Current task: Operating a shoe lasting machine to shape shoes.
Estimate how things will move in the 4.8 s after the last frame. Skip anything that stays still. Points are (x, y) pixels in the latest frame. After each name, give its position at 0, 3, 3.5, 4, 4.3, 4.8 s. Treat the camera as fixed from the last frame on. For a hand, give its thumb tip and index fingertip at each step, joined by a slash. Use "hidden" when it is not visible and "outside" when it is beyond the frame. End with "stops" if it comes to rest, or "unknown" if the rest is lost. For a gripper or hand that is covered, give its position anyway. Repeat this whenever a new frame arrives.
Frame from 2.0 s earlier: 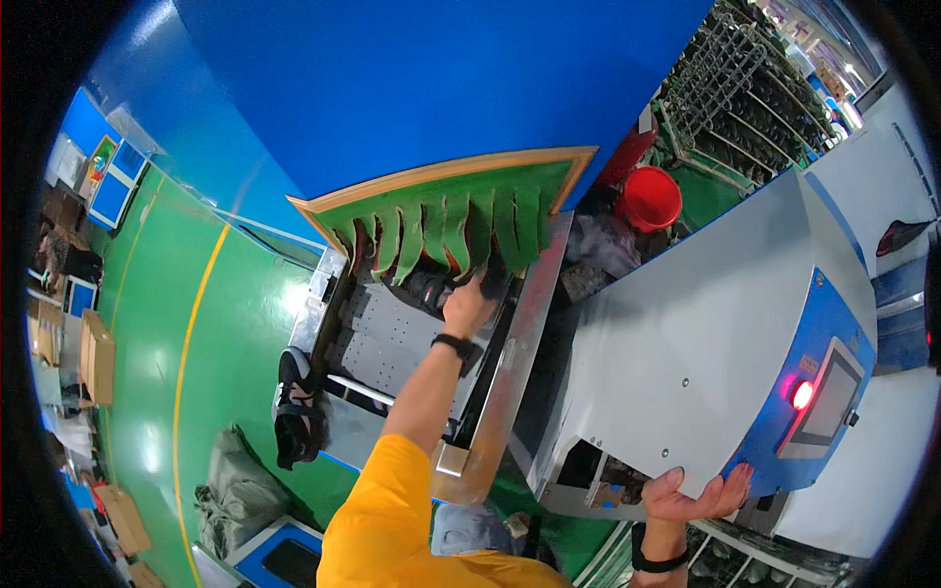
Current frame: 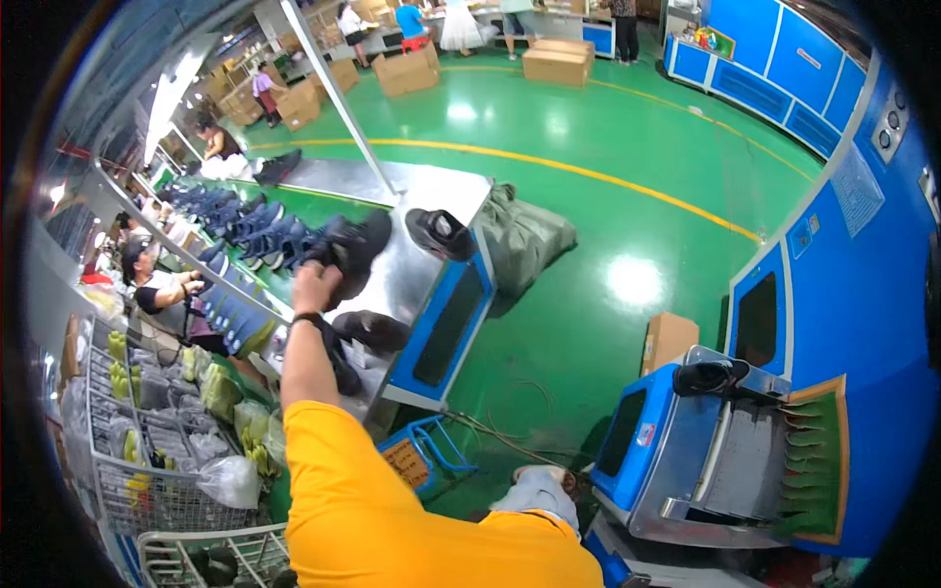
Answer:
pair of black sneakers: hidden (806, 496) (800, 489) (771, 474) (761, 470) (717, 485)

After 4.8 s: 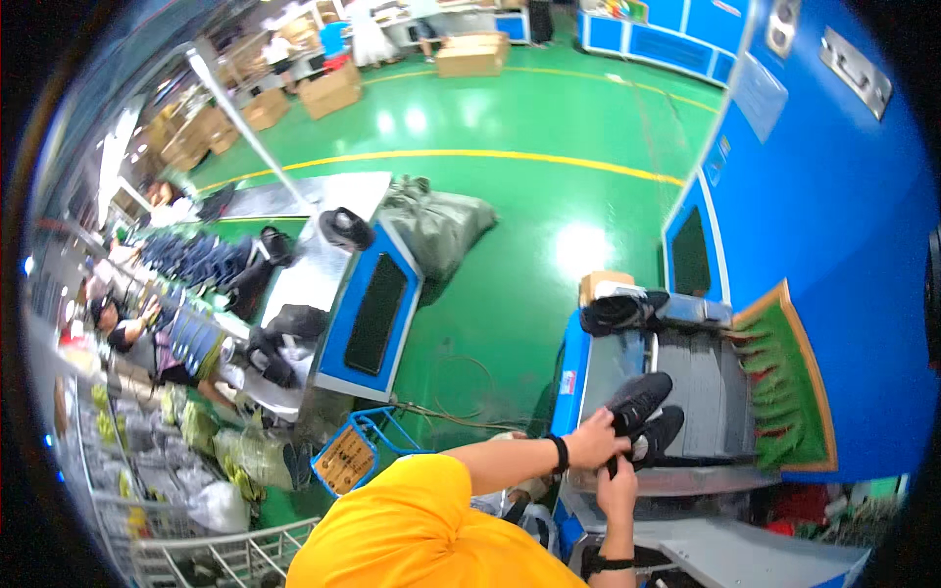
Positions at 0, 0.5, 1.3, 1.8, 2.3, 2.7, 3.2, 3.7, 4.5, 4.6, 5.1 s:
pair of black sneakers: (644, 417) (581, 429) (302, 297) (292, 242) (301, 261) (306, 270) (316, 273) stops
navy sneaker with white sole: hidden hidden hidden hidden hidden hidden hidden (734, 431) (692, 425) (669, 424) (610, 538)
left hand: (604, 456)/(620, 445) (568, 472)/(572, 451) (330, 348)/(323, 341) (319, 276)/(309, 275) (336, 273)/(327, 279) (320, 280)/(307, 278) (356, 343)/(351, 328) (421, 461)/(418, 458) (535, 414)/(536, 407) (579, 417)/(580, 405) (594, 534)/(635, 498)
right hand: (603, 467)/(617, 451) (605, 510)/(615, 502) (554, 460)/(563, 455) (557, 483)/(568, 475) (537, 543)/(551, 539) (524, 509)/(540, 502) (709, 424)/(710, 423) (751, 436)/(742, 430) (675, 444)/(665, 438) (650, 459)/(643, 452) (599, 585)/(629, 560)

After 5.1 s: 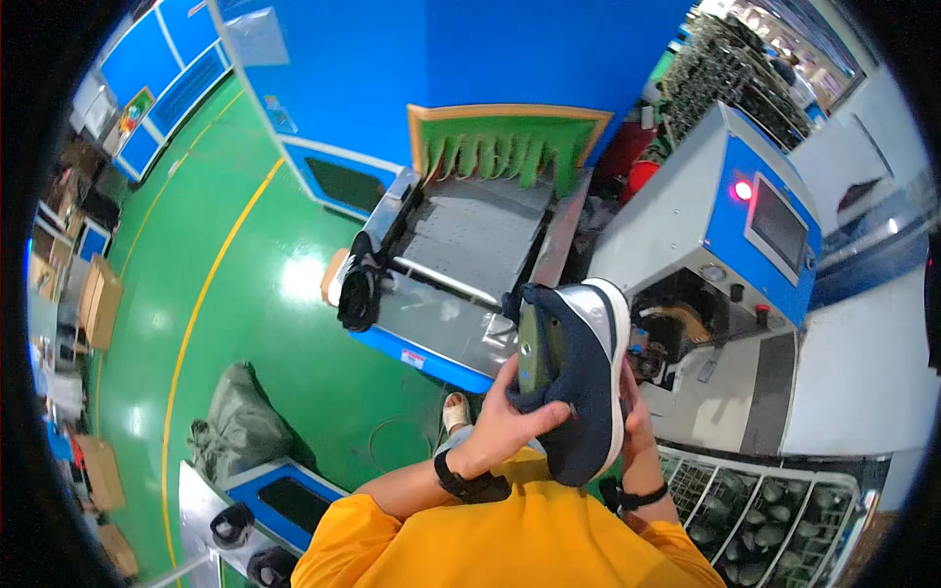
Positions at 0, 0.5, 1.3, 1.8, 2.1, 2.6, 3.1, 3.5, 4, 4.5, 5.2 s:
navy sneaker with white sole: (576, 379) (668, 429) (685, 449) (694, 422) (696, 394) (679, 369) (683, 373) (659, 423) (594, 433) (633, 444) (669, 474)
green shoe last: (535, 350) (641, 399) (670, 416) hidden hidden hidden hidden (676, 360) (658, 381) (721, 483) (709, 546)
left hand: (563, 405)/(541, 350) (628, 373)/(639, 380) (662, 404)/(645, 409) (637, 419)/(630, 433) (612, 383)/(616, 389) (596, 374)/(601, 377) (601, 373)/(599, 379) (630, 394)/(627, 427) (598, 437)/(597, 430) (640, 450)/(619, 439) (679, 475)/(659, 459)
right hand: (624, 394)/(609, 355) (693, 458)/(670, 402) (698, 449)/(687, 416) (699, 415)/(716, 388) (698, 379)/(725, 355) (664, 352)/(703, 326) (669, 366)/(714, 342) (632, 454)/(678, 428) (655, 407)/(649, 400) (693, 502)/(693, 496) (674, 557)/(686, 538)

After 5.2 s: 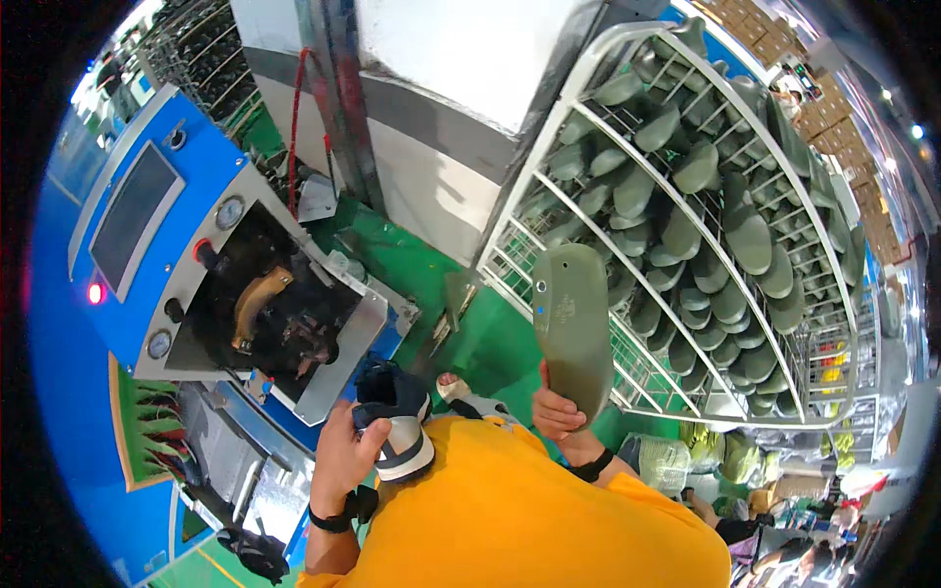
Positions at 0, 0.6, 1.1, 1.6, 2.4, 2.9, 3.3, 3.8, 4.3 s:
navy sneaker with white sole: (394, 419) (399, 409) (406, 392) (416, 377) (484, 346) (474, 345) (472, 346) (456, 360) (445, 382)
green shoe last: (573, 332) (544, 338) (559, 336) (545, 384) (696, 389) (805, 381) (805, 365) (788, 379) (599, 423)
left hand: (387, 422)/(375, 419) (388, 403)/(378, 403) (393, 393)/(378, 402) (408, 391)/(382, 370) (466, 379)/(437, 335) (450, 362)/(448, 337) (448, 373)/(458, 357) (447, 348)/(422, 362) (434, 379)/(421, 378)
right hand: (571, 375)/(542, 361) (570, 360)/(552, 361) (567, 365)/(558, 360) (548, 387)/(545, 403) (685, 437)/(695, 411) (786, 401)/(798, 405) (798, 379)/(804, 385) (764, 404)/(776, 410) (608, 422)/(602, 421)

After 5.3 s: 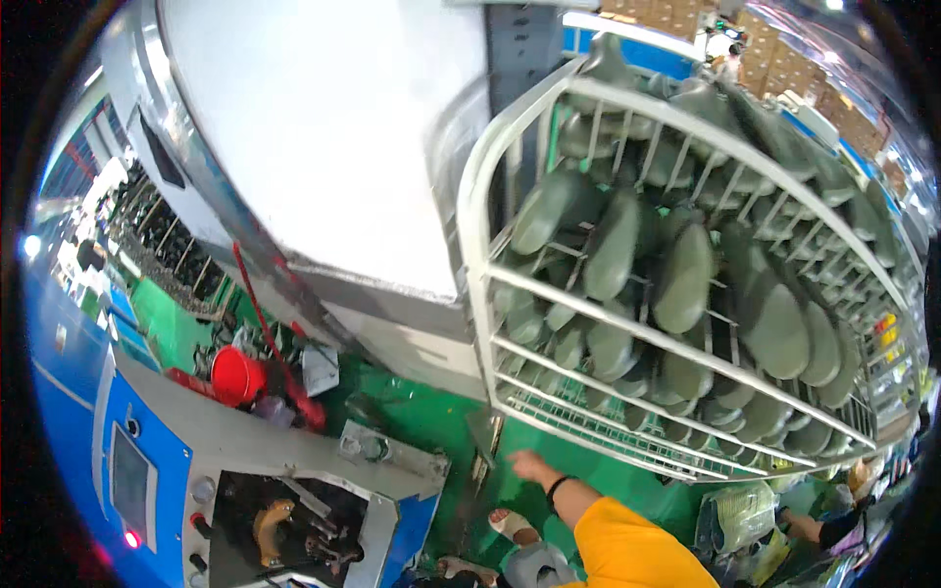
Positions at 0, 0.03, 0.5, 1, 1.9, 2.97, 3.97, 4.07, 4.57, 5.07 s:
navy sneaker with white sole: (440, 573) (439, 572) (430, 568) outside outside stops
green shoe last: hidden hidden hidden hidden hidden outside (345, 586) (353, 582) outside hidden
right hand: (517, 464)/(509, 455) (516, 474)/(508, 465) (555, 522)/(556, 521) (523, 518)/(525, 511) (181, 579)/(156, 557) outside outside/(315, 555) (325, 580)/(323, 548) outside/(377, 538) (311, 568)/(287, 506)

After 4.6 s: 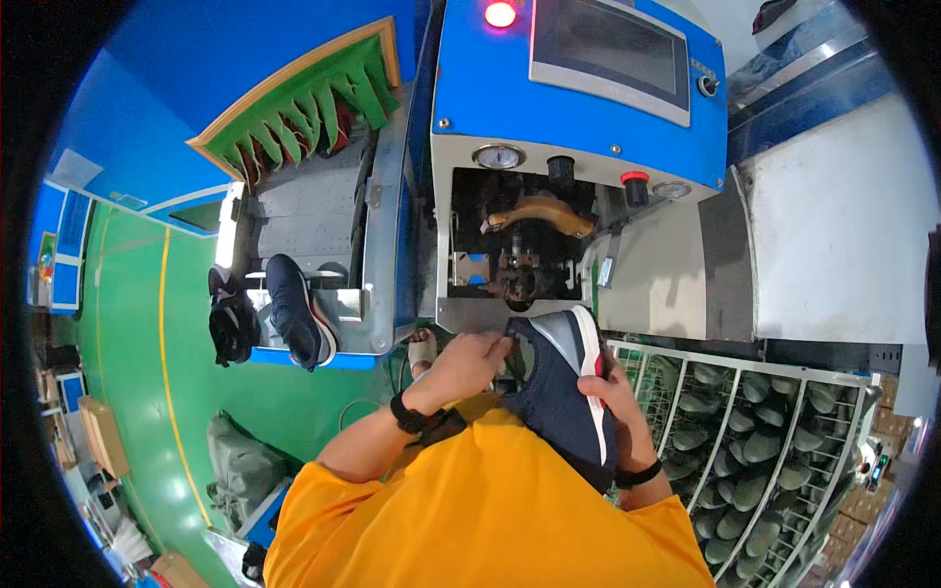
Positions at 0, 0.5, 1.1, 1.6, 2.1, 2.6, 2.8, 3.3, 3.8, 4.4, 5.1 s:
navy sneaker with white sole: (565, 394) (565, 320) (544, 304) (543, 365) (573, 342) (546, 296) (546, 272) (548, 287) (524, 401) (480, 393) (466, 424)
green shoe last: (518, 362) hidden hidden (538, 336) hidden hidden hidden hidden (548, 298) (529, 331) (643, 400)
left hand: (513, 346)/(500, 355) (459, 334)/(464, 342) (464, 315)/(477, 327) (517, 397)/(520, 360) (529, 362)/(520, 358) (532, 312)/(540, 318) (505, 308)/(514, 313) (462, 322)/(463, 327) (503, 345)/(520, 388) (463, 374)/(468, 379) (445, 440)/(424, 430)
right hand: (577, 381)/(588, 336) (577, 305)/(617, 253) (549, 288)/(598, 231) (605, 355)/(553, 353) (593, 332)/(616, 291) (534, 290)/(568, 224) (533, 263)/(578, 212) (537, 282)/(593, 233) (531, 430)/(560, 391) (552, 377)/(554, 346) (633, 390)/(636, 397)

